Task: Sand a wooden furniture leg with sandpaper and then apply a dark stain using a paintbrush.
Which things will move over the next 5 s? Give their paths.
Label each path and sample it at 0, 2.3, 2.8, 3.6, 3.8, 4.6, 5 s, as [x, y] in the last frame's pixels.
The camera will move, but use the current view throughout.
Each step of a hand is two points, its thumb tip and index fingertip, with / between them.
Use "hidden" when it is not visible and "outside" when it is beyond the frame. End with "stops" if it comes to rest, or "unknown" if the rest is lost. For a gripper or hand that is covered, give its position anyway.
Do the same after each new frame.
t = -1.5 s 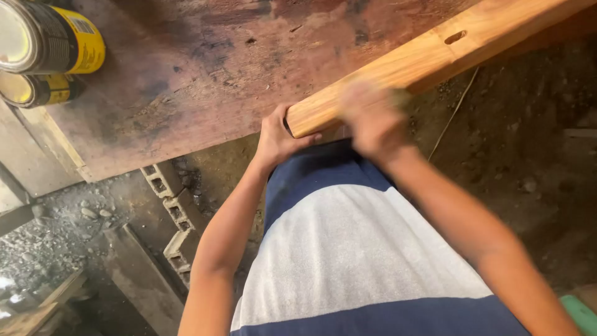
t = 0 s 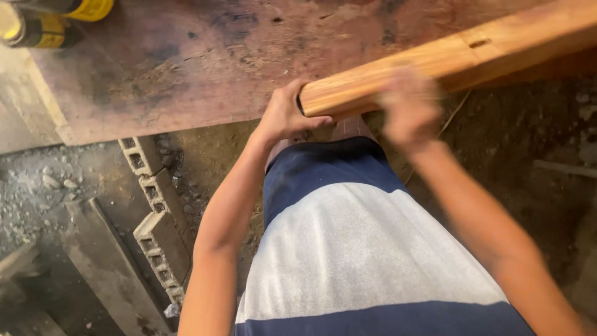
long wooden furniture leg with slots: [457, 56] [525, 80] [490, 63] [490, 63] [449, 107] [425, 108] [425, 108]
gray-green sandpaper sheet: [415, 86] outside outside hidden hidden hidden hidden
maroon folded sandpaper: hidden hidden hidden [401, 126] [440, 151] [445, 135] [442, 131]
left hand: [326, 122]/[314, 87] [422, 114]/[446, 67] [340, 74]/[326, 54] [408, 144]/[404, 138] [383, 130]/[412, 94] [364, 133]/[377, 81] [367, 135]/[379, 83]

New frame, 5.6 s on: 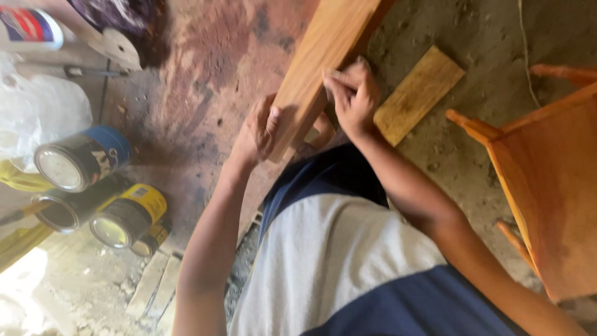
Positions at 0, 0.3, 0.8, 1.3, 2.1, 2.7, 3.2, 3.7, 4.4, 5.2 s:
long wooden furniture leg with slots: [326, 51] [325, 58] [319, 65] [313, 61] [315, 53] [314, 61] [306, 72] [312, 52] [290, 62] [312, 3]
maroon folded sandpaper: [343, 77] [339, 85] [355, 65] [342, 69] [340, 77] [346, 66] [212, 10] stops
left hand: [285, 112]/[279, 93] [275, 105]/[279, 97] [273, 103]/[284, 107] [271, 104]/[282, 108] [265, 101]/[277, 103] [267, 101]/[275, 103] [267, 110]/[268, 103] [256, 113]/[259, 104] [265, 150]/[241, 122] [291, 129]/[244, 89]
right hand: [337, 72]/[348, 72] [338, 74]/[348, 71] [336, 68]/[345, 73] [325, 72]/[337, 68] [327, 68]/[336, 70] [324, 72]/[336, 72] unknown

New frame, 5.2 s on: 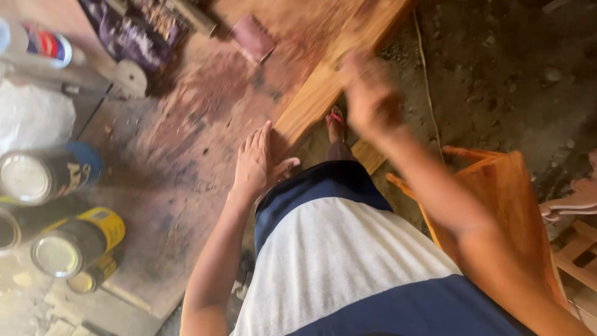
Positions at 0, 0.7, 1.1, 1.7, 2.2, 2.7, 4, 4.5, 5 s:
long wooden furniture leg with slots: [331, 75] [377, 73] [389, 42] [389, 50] [385, 54] [391, 59] [414, 13] [385, 62] [405, 63]
gray-green sandpaper sheet: [347, 62] [442, 21] outside outside outside outside [363, 40] [419, 16] [406, 26]
left hand: [297, 161]/[266, 121] [354, 155]/[329, 110] [327, 119]/[337, 88] [352, 119]/[334, 80] [358, 113]/[332, 72] [357, 123]/[336, 76] [360, 121]/[320, 86] [386, 114]/[347, 78] [413, 87]/[379, 43]
right hand: [364, 72]/[362, 46] [451, 20]/[445, 14] outside outside outside outside [375, 55]/[365, 56] [449, 22]/outside outside

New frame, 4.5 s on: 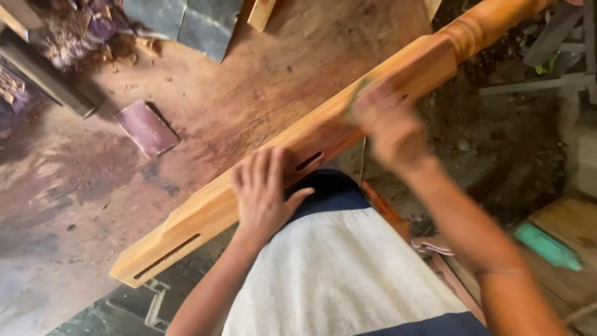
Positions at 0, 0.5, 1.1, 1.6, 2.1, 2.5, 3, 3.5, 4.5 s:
long wooden furniture leg with slots: [317, 140] [337, 148] [352, 140] [350, 146] [347, 149] [349, 148] [351, 152] [314, 192] [324, 179]
gray-green sandpaper sheet: [358, 97] [345, 108] [388, 112] [394, 93] [400, 81] [397, 87] [454, 43] [408, 129] [309, 184]
left hand: [310, 188]/[275, 145] [341, 164]/[315, 116] [343, 165]/[332, 119] [352, 167]/[330, 113] [350, 170]/[322, 114] [352, 171]/[323, 114] [346, 171]/[328, 124] [411, 188]/[380, 147] [328, 196]/[321, 175]
right hand: [384, 112]/[378, 88] [414, 67]/[409, 61] [398, 128]/[387, 119] [391, 112]/[391, 111] [400, 99]/[389, 92] [400, 109]/[388, 98] [444, 66]/[440, 51] [419, 131]/[419, 129] [380, 116]/[371, 103]

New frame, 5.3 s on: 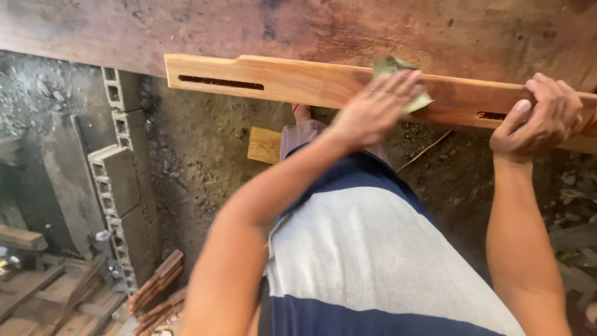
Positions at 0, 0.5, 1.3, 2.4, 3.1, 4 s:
long wooden furniture leg with slots: [410, 95] [416, 103] [390, 93] [340, 86] [405, 110] [380, 105]
gray-green sandpaper sheet: [399, 79] [325, 69] [456, 91] [379, 116] [335, 103] [304, 112]
left hand: [393, 107]/[418, 81] [322, 106]/[349, 74] [434, 115]/[467, 92] [359, 132]/[359, 121] [265, 100]/[275, 73] [247, 119]/[223, 79]
right hand: [529, 100]/[528, 87] [544, 113]/[541, 94] [551, 113]/[537, 92] [373, 135]/[384, 122] [336, 98]/[364, 72] [314, 114]/[304, 103]

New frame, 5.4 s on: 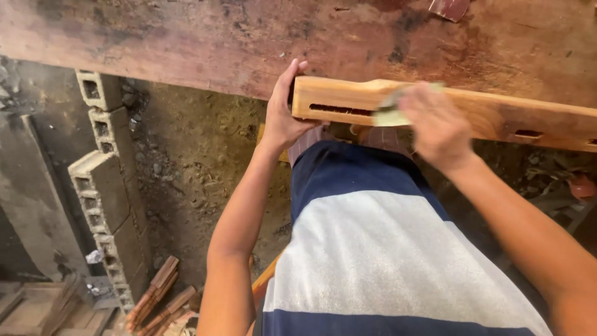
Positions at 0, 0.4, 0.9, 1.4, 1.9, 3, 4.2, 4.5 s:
long wooden furniture leg with slots: [471, 114] [499, 120] [511, 110] [476, 108] [476, 109] [470, 76] [359, 78] [388, 68]
gray-green sandpaper sheet: [396, 105] [430, 110] [453, 106] [302, 92] [307, 91] [487, 94] [204, 67] [231, 28]
left hand: [330, 121]/[297, 59] [328, 122]/[304, 71] [328, 118]/[303, 67] [332, 118]/[290, 57] [329, 117]/[296, 58] [283, 103]/[266, 59] [213, 81]/[207, 70] [244, 32]/[231, 15]
right hand: [405, 106]/[397, 97] [443, 109]/[438, 102] [456, 104]/[447, 105] [334, 92]/[321, 79] [327, 94]/[315, 82] [484, 105]/[481, 92] [251, 60]/[246, 42] [277, 47]/[291, 21]

